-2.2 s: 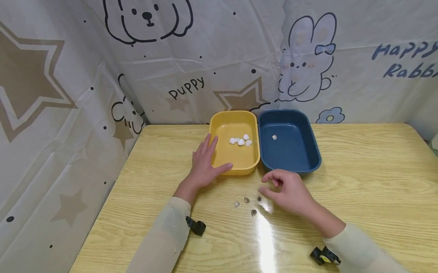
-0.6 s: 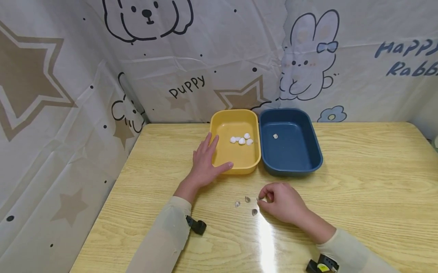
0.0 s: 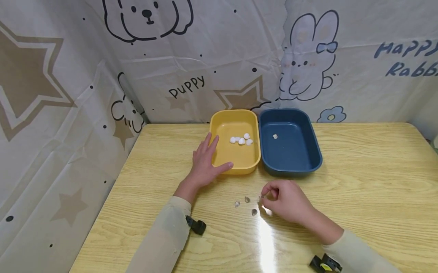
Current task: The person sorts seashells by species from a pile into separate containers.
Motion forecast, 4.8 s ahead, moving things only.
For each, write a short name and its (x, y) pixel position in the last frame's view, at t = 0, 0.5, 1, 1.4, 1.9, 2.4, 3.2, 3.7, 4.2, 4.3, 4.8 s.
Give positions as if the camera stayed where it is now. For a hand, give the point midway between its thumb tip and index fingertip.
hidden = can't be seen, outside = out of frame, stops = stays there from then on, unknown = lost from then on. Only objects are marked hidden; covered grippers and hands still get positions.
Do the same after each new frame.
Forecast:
small brown seashell: (261, 197) (270, 177) (275, 151) (275, 141) (272, 137) (270, 145) stops
right hand: (261, 197) (270, 178) (275, 153) (275, 143) (272, 139) (270, 140) (264, 151) (258, 173) (247, 189) (245, 191) (243, 198)

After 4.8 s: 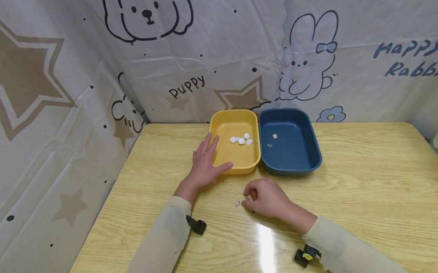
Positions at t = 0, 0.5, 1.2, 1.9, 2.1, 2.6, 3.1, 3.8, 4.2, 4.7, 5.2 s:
small brown seashell: (246, 198) (247, 199) (248, 196) (259, 164) (265, 150) (275, 137) (278, 138) (276, 145) stops
right hand: (243, 198) (247, 198) (248, 196) (260, 165) (265, 152) (274, 137) (278, 138) (277, 137) (274, 143) (265, 172) (256, 201)

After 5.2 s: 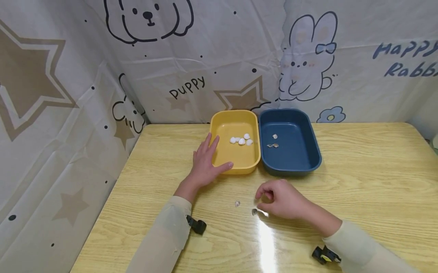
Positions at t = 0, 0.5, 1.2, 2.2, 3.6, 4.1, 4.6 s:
dark brown seashell: (255, 212) (254, 211) (254, 211) (254, 211) (267, 195) (279, 157) (286, 136)
right hand: (256, 201) (252, 209) (253, 210) (252, 211) (266, 193) (279, 158) (284, 137)

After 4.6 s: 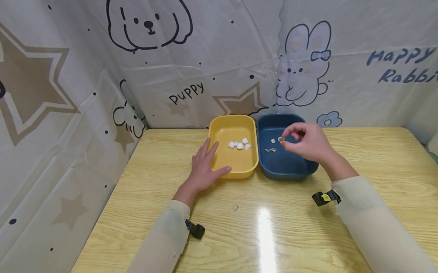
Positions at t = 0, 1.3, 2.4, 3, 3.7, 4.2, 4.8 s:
right hand: (281, 141) (285, 133) (267, 156) (247, 187) (238, 203) (237, 205) (235, 205)

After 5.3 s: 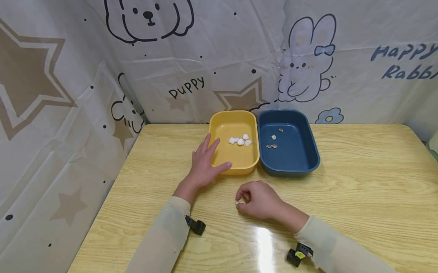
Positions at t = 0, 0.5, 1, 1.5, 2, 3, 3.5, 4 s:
pale grey seashell: (237, 202) (237, 204) (240, 203) (242, 204) (247, 195) (276, 144) (281, 135) (284, 134)
right hand: (237, 201) (237, 202) (239, 202) (240, 204) (247, 195) (275, 144) (280, 136) (282, 134)

